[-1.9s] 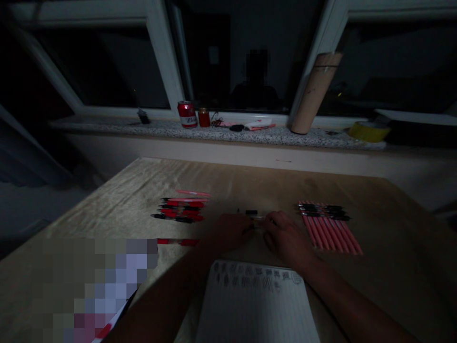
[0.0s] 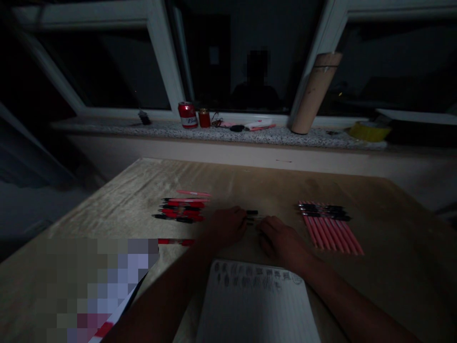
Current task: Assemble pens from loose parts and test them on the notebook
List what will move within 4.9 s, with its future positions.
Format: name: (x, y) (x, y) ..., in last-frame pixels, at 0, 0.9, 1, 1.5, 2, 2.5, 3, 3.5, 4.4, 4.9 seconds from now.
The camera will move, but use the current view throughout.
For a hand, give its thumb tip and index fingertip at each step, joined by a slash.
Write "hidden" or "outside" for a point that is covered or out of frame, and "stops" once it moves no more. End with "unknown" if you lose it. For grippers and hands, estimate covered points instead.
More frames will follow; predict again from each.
left hand: (246, 221)/(244, 220) (242, 213)/(241, 216) (238, 209)/(238, 215) (238, 210)/(237, 217) (244, 218)/(241, 219) (244, 225)/(243, 222) (244, 225)/(244, 222) (242, 226)/(243, 223) (248, 223)/(247, 222) (251, 223)/(252, 223)
right hand: (263, 238)/(256, 233) (276, 220)/(269, 215) (278, 219)/(270, 214) (278, 219)/(271, 214) (271, 222)/(266, 221) (268, 225)/(263, 227) stops

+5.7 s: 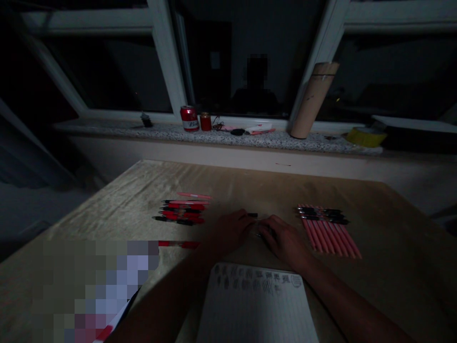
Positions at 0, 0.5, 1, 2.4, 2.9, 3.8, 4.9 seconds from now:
clear pen barrel with black grip: (257, 226) (258, 225) (261, 224) (274, 220) (272, 220) (259, 221) (254, 215)
right hand: (262, 230)/(258, 228) (263, 231)/(262, 229) (266, 227)/(263, 225) (277, 219)/(278, 207) (276, 221)/(278, 206) (269, 227)/(268, 209) (271, 221)/(267, 217)

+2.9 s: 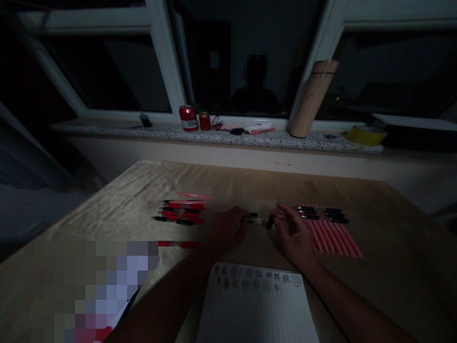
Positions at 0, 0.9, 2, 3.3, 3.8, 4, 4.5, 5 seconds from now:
clear pen barrel with black grip: (271, 220) (258, 220) (253, 215) (255, 227) stops
thin pen refill: (258, 222) (258, 222) (258, 222) (270, 220) (273, 216) (273, 217) (270, 220) (271, 222)
left hand: (245, 221)/(248, 219) (255, 228)/(258, 220) (252, 225)/(254, 219) (255, 233)/(260, 226) stops
right hand: (275, 220)/(278, 206) (268, 227)/(267, 209) (271, 220)/(267, 217) (272, 221)/(270, 222) (271, 222)/(270, 224) (270, 222)/(272, 225) stops

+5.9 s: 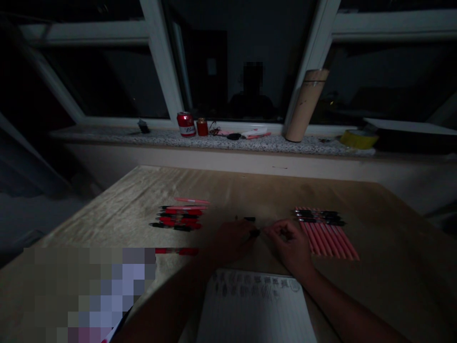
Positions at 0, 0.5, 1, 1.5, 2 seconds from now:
right hand: (267, 230)/(272, 229) (268, 230)/(270, 225) (269, 231)/(268, 224) (268, 230)/(266, 221) (268, 232)/(263, 225)

